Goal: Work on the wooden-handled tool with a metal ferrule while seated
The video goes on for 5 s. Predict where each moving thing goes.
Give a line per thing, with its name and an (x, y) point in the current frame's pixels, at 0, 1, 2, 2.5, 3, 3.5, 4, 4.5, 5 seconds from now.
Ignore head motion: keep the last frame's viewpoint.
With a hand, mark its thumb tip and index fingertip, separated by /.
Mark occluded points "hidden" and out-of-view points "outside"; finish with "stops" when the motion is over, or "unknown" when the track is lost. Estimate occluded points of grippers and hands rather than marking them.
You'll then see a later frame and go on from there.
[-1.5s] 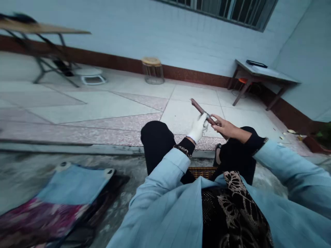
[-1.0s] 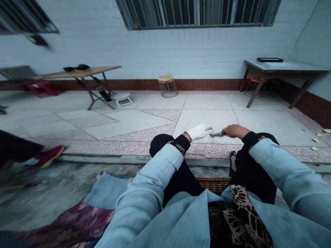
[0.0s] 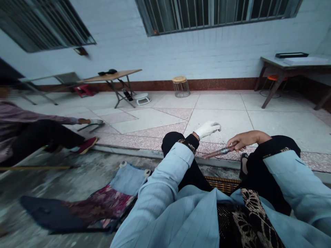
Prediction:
wooden stick tool with metal ferrule: (227, 149) (237, 116) (247, 109) (234, 141) (237, 132) (239, 115) (233, 142) (240, 122) (234, 126)
left hand: (220, 127)/(220, 131) (224, 132)/(225, 136) (225, 135)/(226, 140) (218, 124)/(218, 127) (224, 133)/(224, 137) (226, 136)/(226, 141) (224, 134)/(224, 137) (226, 137)/(226, 142) (225, 137)/(225, 141)
right hand: (236, 151)/(228, 150) (238, 120)/(234, 118) (247, 112)/(247, 111) (242, 143)/(233, 141) (240, 135)/(238, 134) (240, 119)/(238, 117) (241, 145)/(232, 144) (242, 126)/(241, 125) (237, 130)/(232, 128)

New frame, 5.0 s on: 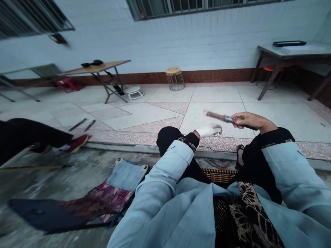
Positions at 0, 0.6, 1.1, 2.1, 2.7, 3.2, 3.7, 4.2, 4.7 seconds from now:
wooden stick tool with metal ferrule: (231, 120) (229, 141) (231, 122) (229, 139) (233, 136) (233, 114) (233, 140) (228, 120) (231, 146)
left hand: (222, 130)/(221, 134) (217, 124)/(218, 127) (219, 131)/(219, 134) (220, 128)/(219, 132) (223, 130)/(222, 134) (219, 127)/(218, 131) (220, 130)/(219, 133) (224, 132)/(224, 136) (224, 137)/(222, 138)
right hand: (234, 123)/(228, 121) (236, 142)/(230, 142) (234, 125)/(232, 124) (237, 142)/(228, 141) (236, 137)/(234, 137) (236, 117)/(232, 115) (236, 140)/(234, 141) (227, 120)/(230, 126) (233, 147)/(239, 147)

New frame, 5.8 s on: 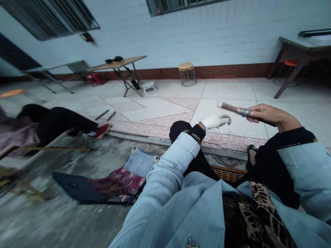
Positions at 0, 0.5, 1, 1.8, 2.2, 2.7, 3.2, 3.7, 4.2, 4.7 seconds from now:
wooden stick tool with metal ferrule: (247, 113) (241, 142) (252, 106) (254, 104) (245, 134) (251, 109) (244, 121) (249, 129) (255, 105) (244, 138)
left hand: (230, 121)/(230, 125) (232, 130)/(230, 133) (236, 129)/(235, 133) (234, 126)/(233, 131) (230, 122)/(230, 126) (236, 128)/(235, 133) (231, 125)/(230, 128) (236, 135)/(233, 136) (236, 132)/(234, 135) (231, 123)/(231, 127)
right hand: (245, 115)/(246, 122) (242, 144)/(250, 143) (249, 107)/(253, 111) (251, 102)/(252, 109) (243, 137)/(254, 137) (247, 110)/(251, 115) (243, 123)/(247, 128) (244, 133)/(250, 134) (254, 102)/(249, 108) (244, 140)/(253, 141)

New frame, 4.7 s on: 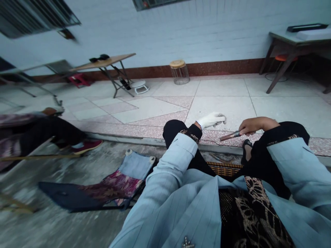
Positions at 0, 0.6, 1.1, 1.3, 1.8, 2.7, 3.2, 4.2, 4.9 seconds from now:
wooden stick tool with metal ferrule: (238, 134) (245, 116) (248, 102) (246, 107) (240, 111) (247, 101) (237, 127) (246, 102) (235, 99)
left hand: (225, 119)/(225, 123) (230, 126)/(229, 130) (228, 121)/(228, 126) (229, 122)/(228, 127) (228, 120)/(228, 125) (229, 124)/(229, 128) (226, 122)/(225, 124) (222, 125)/(221, 127) (219, 112)/(220, 116)
right hand: (238, 135)/(246, 136) (242, 118)/(245, 120) (247, 101)/(247, 108) (244, 109)/(248, 112) (239, 113)/(240, 119) (245, 100)/(244, 107) (237, 130)/(242, 132) (243, 100)/(243, 108) (234, 100)/(236, 106)

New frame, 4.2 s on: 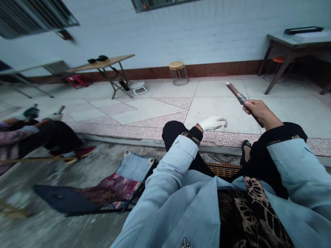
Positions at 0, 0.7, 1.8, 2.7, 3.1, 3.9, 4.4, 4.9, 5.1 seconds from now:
wooden stick tool with metal ferrule: (245, 103) (234, 100) (230, 101) (232, 106) (227, 129) (228, 122) (239, 100) (233, 105) (237, 98)
left hand: (221, 125)/(220, 128) (218, 113)/(219, 117) (218, 121)/(218, 123) (221, 122)/(220, 125) (217, 117)/(216, 121) (219, 120)/(220, 123) (220, 121)/(220, 125) (218, 115)/(217, 119) (220, 120)/(220, 125)
right hand: (242, 101)/(241, 108) (232, 100)/(235, 106) (229, 103)/(230, 101) (230, 107)/(232, 106) (229, 131)/(229, 132) (230, 125)/(230, 128) (237, 100)/(237, 102) (231, 107)/(229, 110) (235, 98)/(236, 100)

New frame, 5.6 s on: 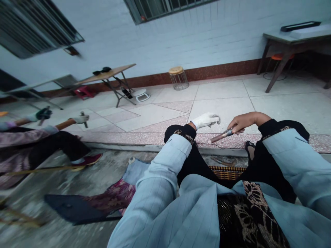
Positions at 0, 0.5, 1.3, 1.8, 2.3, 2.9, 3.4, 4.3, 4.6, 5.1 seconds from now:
wooden stick tool with metal ferrule: (230, 132) (237, 112) (235, 107) (233, 111) (238, 124) (237, 103) (233, 135) (232, 136) (234, 104) (232, 135)
left hand: (219, 120)/(219, 124) (222, 124)/(222, 127) (222, 126)/(223, 130) (222, 122)/(222, 125) (221, 130)/(219, 130) (227, 129)/(225, 133) (223, 123)/(223, 126) (225, 128)/(224, 131) (225, 123)/(225, 128) (224, 126)/(222, 129)
right hand: (233, 134)/(232, 135) (234, 113)/(236, 113) (232, 109)/(234, 110) (231, 113)/(232, 117) (233, 128)/(236, 128) (235, 104)/(235, 106) (235, 137)/(236, 138) (233, 139)/(234, 139) (232, 104)/(231, 109) (235, 136)/(235, 137)

